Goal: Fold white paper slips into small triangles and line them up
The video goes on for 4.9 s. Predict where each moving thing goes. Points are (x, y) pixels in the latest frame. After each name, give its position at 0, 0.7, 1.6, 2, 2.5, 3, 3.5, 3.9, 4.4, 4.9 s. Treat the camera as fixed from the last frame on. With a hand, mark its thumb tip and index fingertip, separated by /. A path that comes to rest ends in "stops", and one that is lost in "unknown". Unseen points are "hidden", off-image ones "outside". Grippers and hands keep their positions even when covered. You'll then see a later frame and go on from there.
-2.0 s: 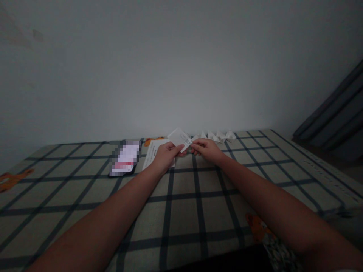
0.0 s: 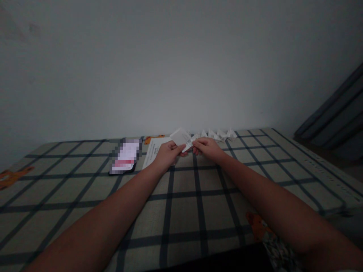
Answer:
white printed paper slip: (182, 139) (184, 143) (188, 148) (189, 148) (187, 145) (187, 143) (184, 141) (184, 145) (186, 147) (186, 148)
right hand: (193, 143)/(194, 152) (192, 146)/(194, 155) (193, 141)/(197, 148) (195, 139)/(196, 146) (192, 144)/(194, 146) (192, 144)/(192, 144) (192, 145)/(191, 143) (193, 148)/(192, 148) (193, 146)/(193, 149) (194, 145)/(193, 145)

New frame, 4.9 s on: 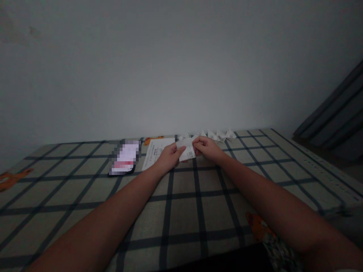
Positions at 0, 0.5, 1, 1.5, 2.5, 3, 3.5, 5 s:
left hand: (186, 148)/(186, 150) (186, 149)/(188, 148) (187, 149)/(188, 143) (188, 150)/(189, 144) (188, 150)/(190, 146) (187, 149)/(188, 145) stops

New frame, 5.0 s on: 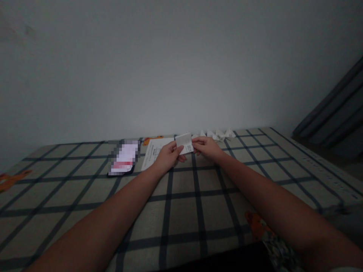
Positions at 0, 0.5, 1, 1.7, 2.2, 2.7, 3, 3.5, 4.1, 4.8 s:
left hand: (185, 146)/(186, 145) (186, 148)/(187, 144) (184, 146)/(186, 145) (183, 145)/(185, 146) (186, 147)/(187, 144) (184, 146)/(186, 144) (186, 150)/(189, 146) (182, 145)/(184, 147) (178, 142)/(180, 142) (180, 143)/(182, 142)
right hand: (193, 145)/(189, 144) (195, 145)/(191, 144) (193, 145)/(190, 145) (192, 146)/(190, 145) (193, 146)/(191, 145) (192, 146)/(191, 144) (192, 146)/(190, 146) (189, 146)/(192, 149) (188, 153)/(186, 148) (187, 156)/(186, 151)

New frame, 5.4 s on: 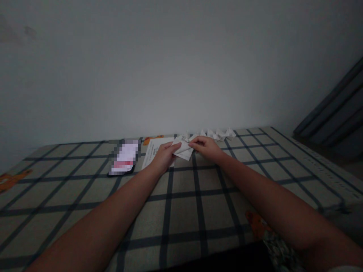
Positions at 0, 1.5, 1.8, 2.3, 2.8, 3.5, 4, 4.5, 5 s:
white printed paper slip: (183, 148) (186, 149) (188, 150) stops

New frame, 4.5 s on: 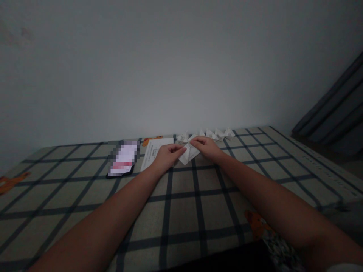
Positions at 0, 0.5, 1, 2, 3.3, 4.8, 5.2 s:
right hand: (191, 143)/(190, 146) (191, 143)/(190, 147) (190, 145)/(192, 150) (190, 145)/(189, 147) (189, 149)/(196, 151) (190, 150)/(190, 152) (190, 150)/(193, 153)

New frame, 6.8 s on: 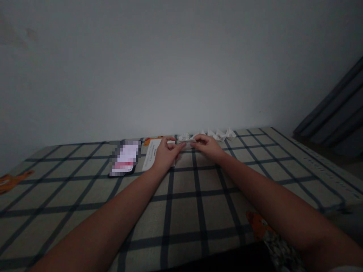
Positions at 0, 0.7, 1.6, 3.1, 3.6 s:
left hand: (184, 145)/(177, 139) (181, 145)/(178, 135) (188, 149)/(185, 137) (186, 148)/(188, 151) (187, 148)/(187, 148)
right hand: (192, 145)/(192, 144) (189, 157)/(187, 151) (192, 145)/(192, 139) (193, 142)/(192, 141) (192, 142)/(192, 143)

